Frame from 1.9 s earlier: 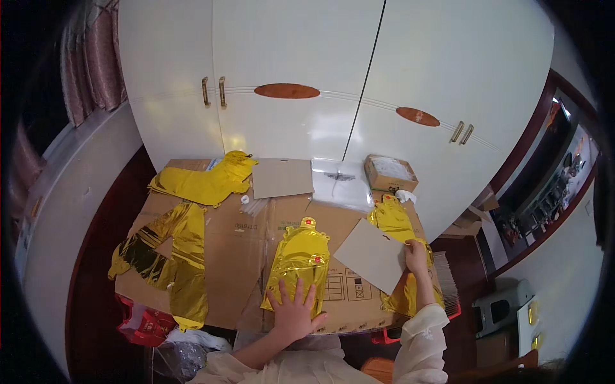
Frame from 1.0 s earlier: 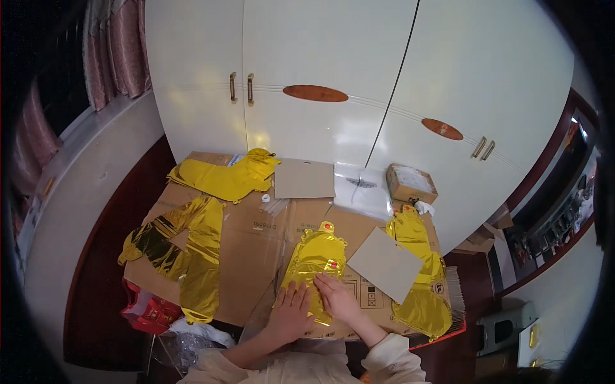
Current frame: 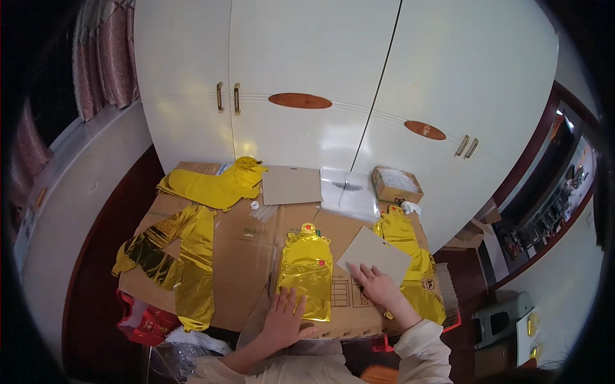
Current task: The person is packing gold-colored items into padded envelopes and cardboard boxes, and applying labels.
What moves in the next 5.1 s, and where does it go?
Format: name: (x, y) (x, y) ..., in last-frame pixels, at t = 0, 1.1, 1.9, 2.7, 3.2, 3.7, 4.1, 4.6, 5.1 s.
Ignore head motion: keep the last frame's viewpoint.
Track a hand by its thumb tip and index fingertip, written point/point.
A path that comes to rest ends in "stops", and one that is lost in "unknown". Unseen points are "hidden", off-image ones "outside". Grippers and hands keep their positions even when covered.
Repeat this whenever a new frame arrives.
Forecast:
gold foil balloon stack: (307, 274) (307, 252) (307, 252) (307, 252) (306, 249) (306, 249) (304, 248) (304, 253) (301, 274)
FALL printed card with gray back: (375, 261) (312, 300) (300, 303) (305, 297) stops
left hand: (314, 329)/(303, 298) (254, 288)/(254, 270) (275, 289)/(274, 273) (309, 314)/(308, 286) stops
right hand: (363, 289)/(358, 264) (345, 335)/(333, 325) (316, 323)/(316, 307) (321, 290)/(322, 274) (319, 244)/(328, 236) (319, 246)/(329, 228) (317, 254)/(317, 246) (317, 254)/(315, 252) (321, 280)/(317, 274)

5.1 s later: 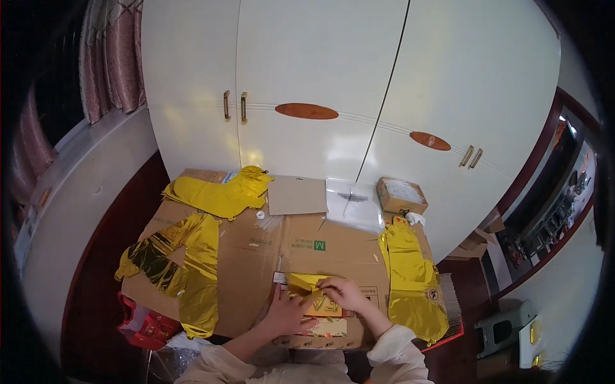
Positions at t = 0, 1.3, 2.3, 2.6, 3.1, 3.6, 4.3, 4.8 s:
gold foil balloon stack: (307, 284) (320, 288) (307, 295) (309, 308) (320, 299) (320, 295) (312, 294) (312, 306)
FALL printed card with gray back: (312, 309) (309, 317) stops
left hand: (317, 324)/(314, 296) (313, 300)/(314, 279) (297, 292)/(288, 269) (322, 298)/(327, 275) (321, 305)/(331, 286) (320, 306)/(329, 289) (297, 300)/(295, 274) (321, 295)/(330, 278)
right hand: (326, 290)/(322, 284) (321, 308)/(320, 300) (316, 295)/(330, 274) (317, 298)/(329, 277) (322, 340)/(320, 320) (332, 294)/(331, 279) (331, 296)/(332, 281) (329, 302)/(331, 287)

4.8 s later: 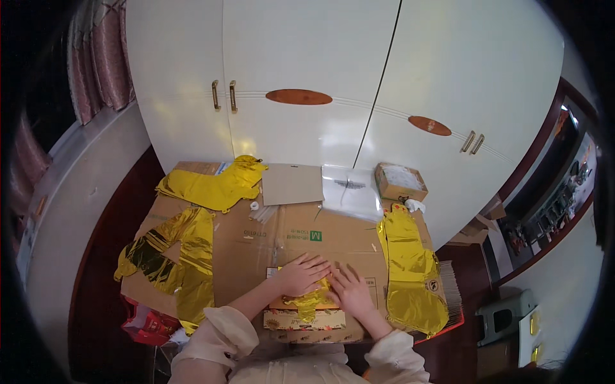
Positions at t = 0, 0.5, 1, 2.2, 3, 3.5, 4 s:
FALL printed card with gray back: (304, 315) (310, 311) (343, 321) (383, 291) stops
left hand: (319, 287)/(328, 269) (320, 287)/(330, 270) (320, 287)/(331, 272) (317, 293)/(329, 277) (296, 276)/(301, 260) (287, 307)/(287, 290) (299, 325)/(294, 298)
right hand: (327, 295)/(329, 279) (329, 328)/(321, 317) (375, 335)/(370, 330) (327, 314)/(329, 309) (328, 316)/(332, 310) (317, 305)/(316, 283) (316, 306)/(312, 291)

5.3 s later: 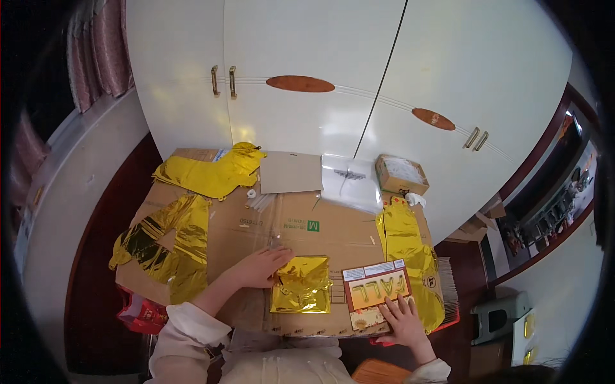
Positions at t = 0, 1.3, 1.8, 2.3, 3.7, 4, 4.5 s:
gold foil balloon stack: (302, 284) (305, 283) (310, 247) (310, 245) (304, 240) (304, 243) (295, 261)
FALL printed card with gray back: (378, 293) (342, 328) (311, 295) (304, 284) (299, 283) (299, 282) (300, 290)
left hand: (275, 280)/(294, 253) (300, 276)/(305, 268) (299, 241)/(290, 239) (287, 271)/(286, 246) (320, 311)/(318, 283) stops
right hand: (377, 340)/(381, 307) (360, 346)/(353, 337) (309, 320)/(302, 303) (297, 311)/(299, 292) (316, 249)/(316, 239) (314, 251)/(315, 247) (318, 271)/(308, 258)

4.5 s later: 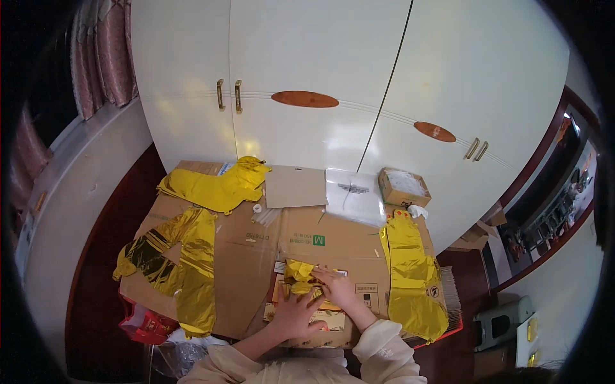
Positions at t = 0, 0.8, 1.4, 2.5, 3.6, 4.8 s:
gold foil balloon stack: (301, 275) (302, 281) (310, 295) (308, 290) (310, 312) (316, 312)
FALL printed card with gray back: (308, 303) (310, 310) (312, 323) stops
left hand: (324, 326)/(322, 298) (323, 324)/(316, 304) (315, 280)/(313, 264) (306, 285)/(303, 260) (316, 301)/(328, 283) (316, 303)/(331, 295)
right hand: (324, 285)/(313, 272) (319, 297)/(315, 279) (311, 311)/(315, 282) (317, 292)/(325, 270) (320, 313)/(325, 288) (334, 292)/(333, 285)

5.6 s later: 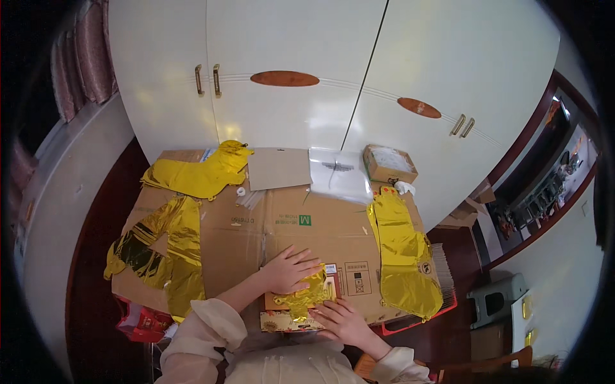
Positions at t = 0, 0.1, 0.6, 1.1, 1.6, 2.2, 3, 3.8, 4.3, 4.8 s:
gold foil balloon stack: (307, 292) (306, 293) (295, 299) (301, 299) (293, 298) (296, 297) stops
FALL printed card with gray back: (301, 313) (300, 314) (349, 315) (381, 280) stops
right hand: (320, 333)/(313, 314) (321, 330)/(314, 313) (378, 328)/(375, 322) (390, 316)/(387, 302) (299, 307)/(301, 295) (308, 295)/(302, 287) (288, 315)/(287, 296) (287, 321)/(293, 300) (323, 279)/(323, 266) (324, 277)/(323, 263)

